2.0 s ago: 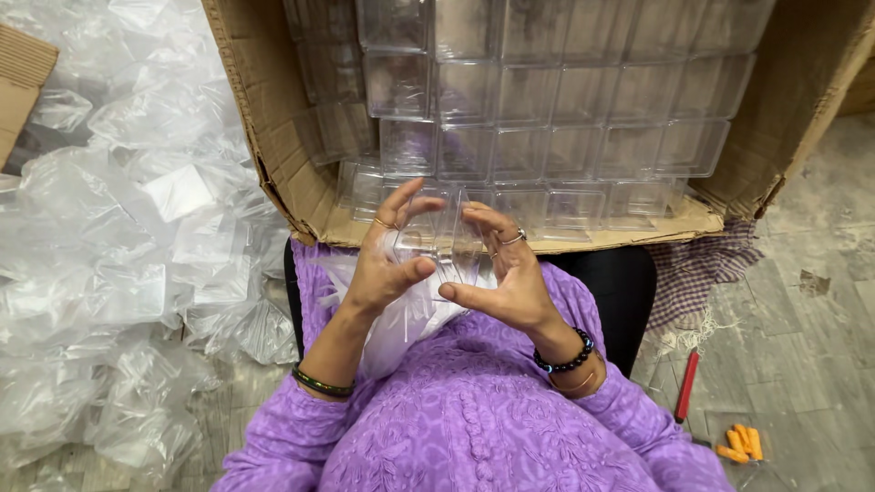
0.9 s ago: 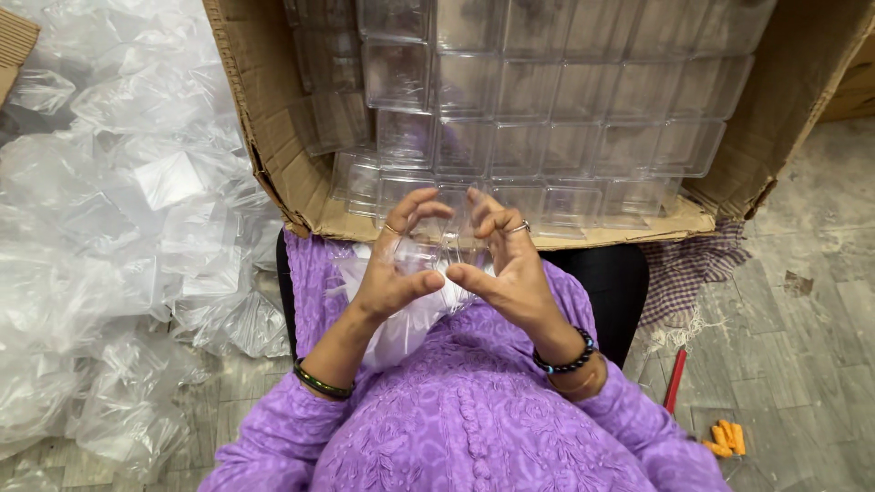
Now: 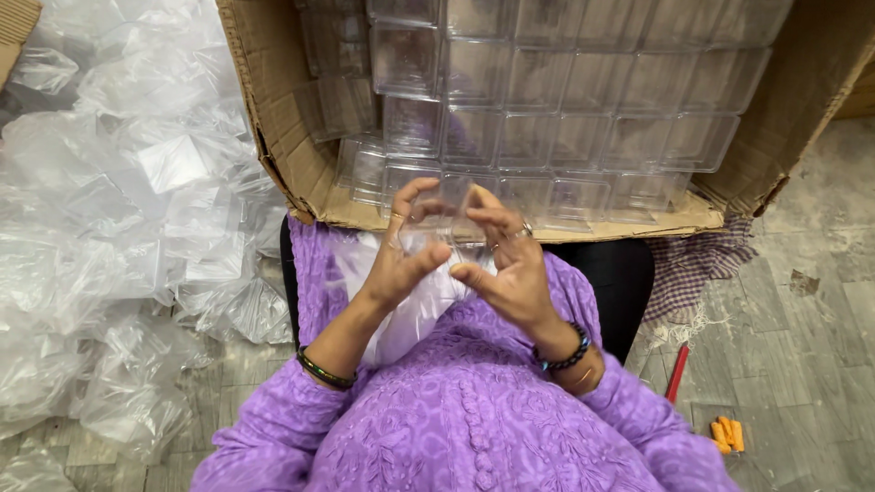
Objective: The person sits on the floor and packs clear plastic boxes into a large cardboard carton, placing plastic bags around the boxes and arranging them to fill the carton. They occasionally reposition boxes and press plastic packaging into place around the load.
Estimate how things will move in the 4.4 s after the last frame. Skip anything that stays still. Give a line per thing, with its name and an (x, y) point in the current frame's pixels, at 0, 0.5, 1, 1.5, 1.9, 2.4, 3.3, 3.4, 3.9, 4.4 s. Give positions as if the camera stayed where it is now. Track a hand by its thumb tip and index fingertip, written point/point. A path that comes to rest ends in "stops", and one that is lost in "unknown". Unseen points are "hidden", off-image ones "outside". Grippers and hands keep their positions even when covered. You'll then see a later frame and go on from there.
crumpled thin plastic bag: (407, 309) (402, 330) (398, 326) (398, 298) (393, 322) (336, 276) (340, 283) (341, 285) (358, 276) (314, 184)
clear plastic box: (448, 225) (450, 236) (447, 235) (434, 230) (444, 257) (642, 210) (617, 215) (617, 214) (630, 214) (637, 202)
left hand: (441, 250)/(431, 179) (445, 283)/(423, 178) (438, 275)/(425, 185) (409, 212)/(407, 174) (403, 266)/(420, 206) (357, 207)/(341, 181) (348, 226)/(346, 198) (349, 219)/(340, 198) (361, 218)/(355, 192) (329, 108)/(326, 70)
right hand: (453, 272)/(471, 208) (473, 293)/(473, 209) (458, 286)/(463, 215) (455, 268)/(448, 208) (466, 281)/(455, 241) (641, 228)/(672, 212) (637, 208)/(656, 196) (638, 208)/(678, 189) (633, 201)/(661, 178) (661, 184)/(702, 167)

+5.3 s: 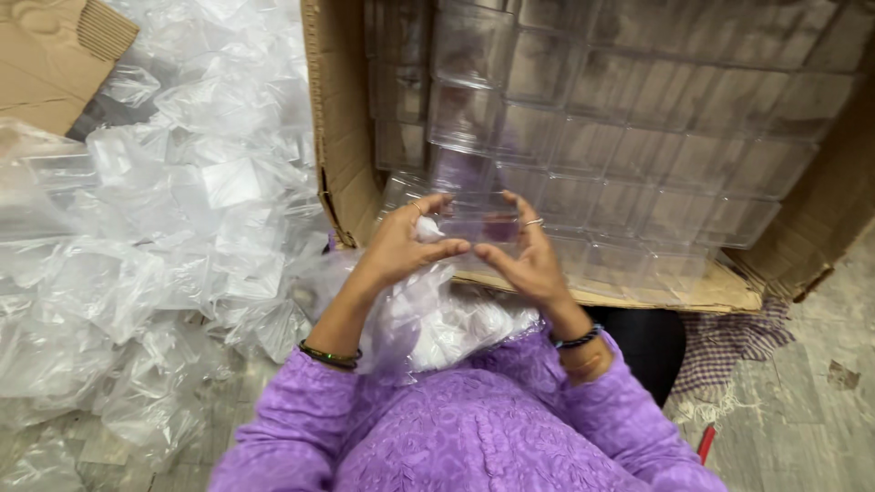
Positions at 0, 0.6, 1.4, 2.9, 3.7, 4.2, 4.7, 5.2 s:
crumpled thin plastic bag: (396, 301) (399, 256) (432, 232) (400, 266) (415, 265) (403, 269) (378, 336) (382, 265)
clear plastic box: (476, 219) (505, 180) hidden (510, 203) stops
clear plastic box: hidden hidden (414, 15) (602, 194) hidden hidden hidden (567, 219)
clear plastic box: hidden hidden hidden hidden hidden (412, 183) (408, 225) (435, 188)
clear plastic box: hidden hidden hidden hidden hidden hidden (414, 32) (723, 207)
left hand: (461, 246)/(441, 197) (403, 202)/(397, 200) (413, 156)/(392, 127) (417, 196)/(416, 187) (417, 187)/(416, 173) (407, 205)/(400, 181) (387, 271)/(370, 243) (430, 190)/(406, 147)
right hand: (479, 249)/(506, 192) (489, 195)/(499, 138) (375, 20)/outside (636, 216)/(629, 167) (392, 68)/outside (387, 127)/(394, 120) (393, 103)/(390, 49) (733, 226)/(787, 195)

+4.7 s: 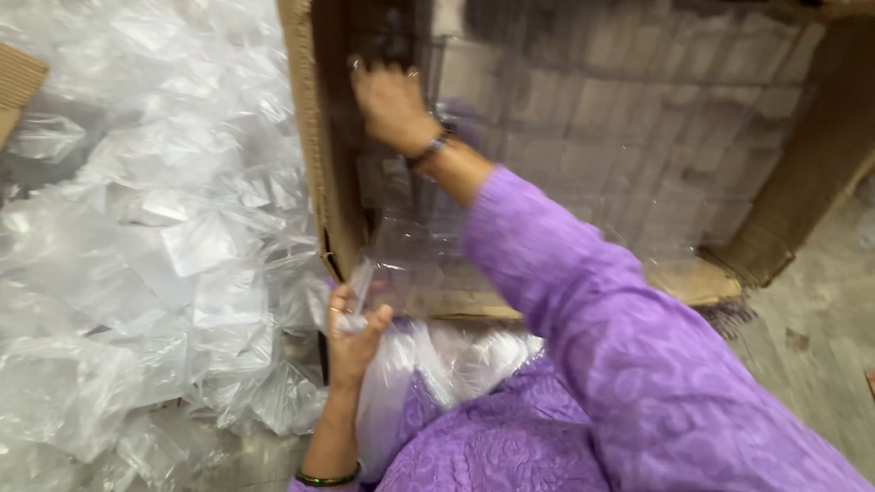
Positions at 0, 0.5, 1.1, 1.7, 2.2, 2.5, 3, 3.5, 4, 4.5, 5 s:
crumpled thin plastic bag: (386, 383) (377, 305) (400, 307) (378, 416) (367, 236) (293, 45) (302, 112) (314, 199) (330, 320) (383, 413) (374, 258)
clear plastic box: (403, 262) (439, 220) (461, 225) hidden hidden hidden (461, 219) stops
clear plastic box: (383, 57) (700, 209) (606, 233) hidden hidden hidden (627, 233) stops
clear plastic box: hidden hidden hidden hidden (451, 148) (703, 237) (673, 245) (665, 248) (686, 233) stops
clear plastic box: hidden hidden hidden hidden hidden hidden hidden hidden (395, 187) (480, 301) (483, 298)
left hand: (386, 312)/(360, 284) (419, 221)/(386, 177) (447, 227)/(403, 191) (394, 325)/(395, 315) (353, 158)/(341, 112) (367, 5)/outside (375, 6)/outside (375, 5)/outside (395, 220)/(337, 181) (426, 330)/(402, 301) (389, 194)/(379, 218)
right hand: (367, 133)/(359, 77) (713, 229)/(756, 197) (613, 241)/(635, 221) (354, 165)/(350, 151) (478, 190)/(504, 135) (724, 269)/(781, 231) (699, 255)/(713, 230) (664, 255)/(696, 228) (606, 272)/(630, 236) (488, 306)/(482, 257) (524, 305)/(541, 256)

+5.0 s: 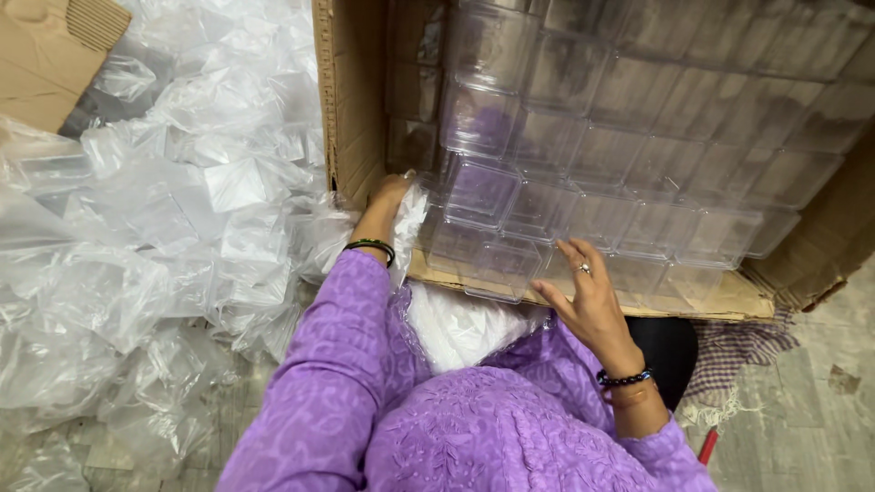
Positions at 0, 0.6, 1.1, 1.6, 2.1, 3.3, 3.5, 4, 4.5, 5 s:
crumpled thin plastic bag: (403, 225) (395, 239) (391, 225) (388, 173) (318, 304) (305, 366) (306, 378) (365, 335) (375, 348) (367, 407)
pack of white plastic bags: (468, 328) (468, 328) (468, 328) (468, 328) (468, 328) (468, 328) (468, 328) (468, 328) (468, 328) (449, 342)
clear plastic box: hidden hidden hidden (412, 117) (338, 207) (293, 251) (314, 258) (437, 264) (465, 262) (465, 262)
clear plastic box: hidden hidden hidden hidden hidden hidden (371, 186) (609, 295) (599, 294) (583, 284)
left hand: (425, 166)/(414, 188) (422, 185)/(412, 200) (397, 197)/(390, 201) (408, 123)/(391, 107) (338, 226)/(305, 196) (303, 282)/(280, 260) (311, 290)/(292, 260) (417, 270)/(400, 228) (419, 278)/(394, 256) (421, 333)/(423, 311)
right hand: (535, 286)/(560, 240) (421, 215)/(423, 204) (413, 209)/(418, 200) (418, 214)/(420, 200) (430, 247)/(437, 235) (390, 191)/(388, 183) (420, 193)/(407, 157) (618, 308)/(640, 265) (577, 305)/(617, 283) (483, 343)/(467, 329)

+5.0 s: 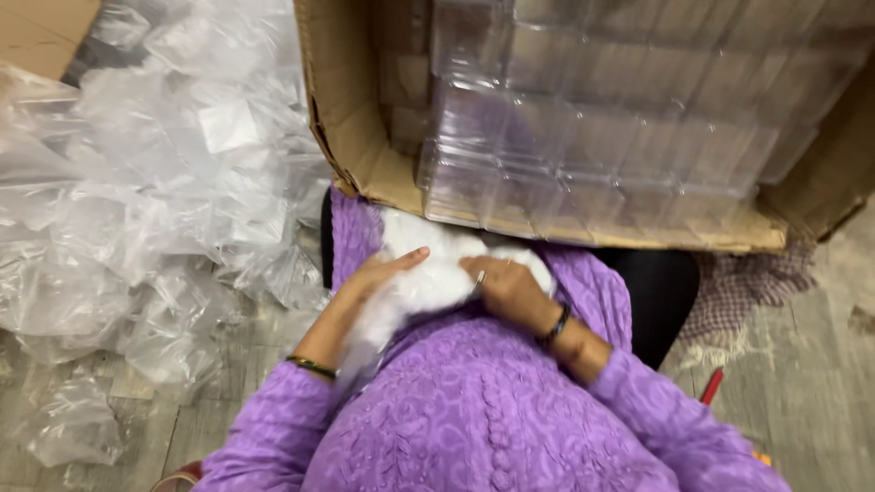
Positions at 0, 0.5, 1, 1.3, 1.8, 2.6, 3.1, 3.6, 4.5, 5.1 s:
crumpled thin plastic bag: (366, 335) (154, 412) (242, 341) (298, 297) (316, 54) (310, 33) (386, 273) (333, 202) (360, 105) (369, 309)
pack of white plastic bags: (444, 271) (206, 322) (241, 313) (229, 354) stops
clear plastic box: hidden hidden hidden hidden (720, 144) (622, 230) (623, 216) stops
clear plastic box: hidden hidden hidden hidden hidden hidden (445, 202) (704, 230) (664, 258) (676, 259)
left hand: (417, 263)/(420, 246) (169, 343)/(186, 346) (218, 300)/(216, 304) (314, 236)/(315, 225) (405, 28)/outside (401, 46)/outside (449, 239)/(434, 181) (345, 121)/(341, 99) (403, 72)/outside (449, 290)/(435, 256)
right hand: (481, 278)/(464, 264) (346, 138)/(346, 118) outside outside (710, 143)/(793, 84) (622, 241)/(660, 225) (512, 286)/(562, 206) (719, 235)/(755, 211) (691, 243)/(737, 245) (684, 251)/(732, 251)

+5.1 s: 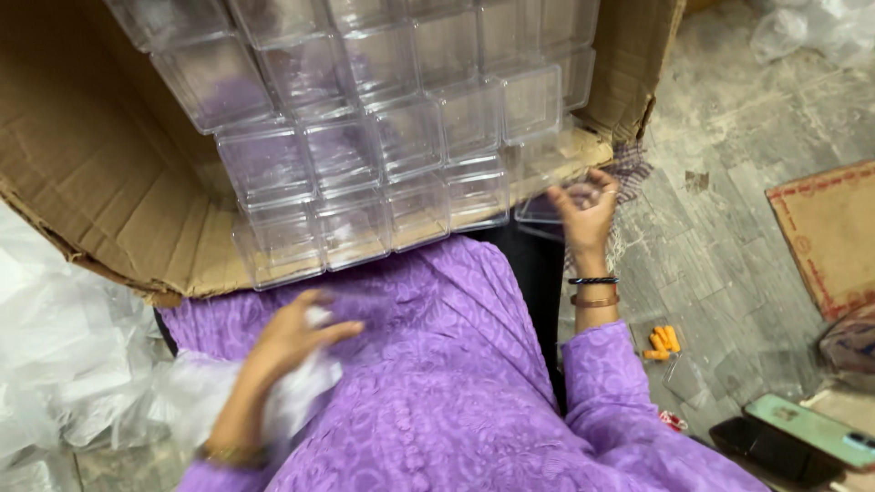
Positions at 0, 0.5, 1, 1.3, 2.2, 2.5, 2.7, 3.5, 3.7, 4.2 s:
crumpled thin plastic bag: (280, 396) (369, 349) (337, 358) (333, 376) (329, 382) (328, 396) (324, 389) (309, 374) (346, 349) (202, 306)
clear plastic box: (550, 198) (436, 270) (386, 284) (372, 288) (367, 309) (364, 300) (354, 293) (313, 164) stops
clear plastic box: (353, 312) (406, 279) (352, 277) (350, 276) (355, 289) (342, 295) (336, 285) (382, 301) (398, 287) (433, 118)
left hand: (356, 333)/(329, 301) (409, 302)/(398, 211) (350, 287)/(328, 229) (377, 315)/(348, 240) (335, 283)/(345, 233) (376, 341)/(330, 244) (370, 326)/(323, 237) (347, 315)/(323, 298) (401, 316)/(363, 281) (182, 212)/(164, 177)
right hand: (552, 190)/(590, 173) (445, 260)/(450, 223) (390, 292)/(400, 236) (382, 331)/(390, 258) (396, 336)/(369, 266) (398, 333)/(373, 266) (380, 327)/(362, 263) (330, 158)/(324, 101) (384, 266)/(387, 242) (450, 148)/(441, 67)

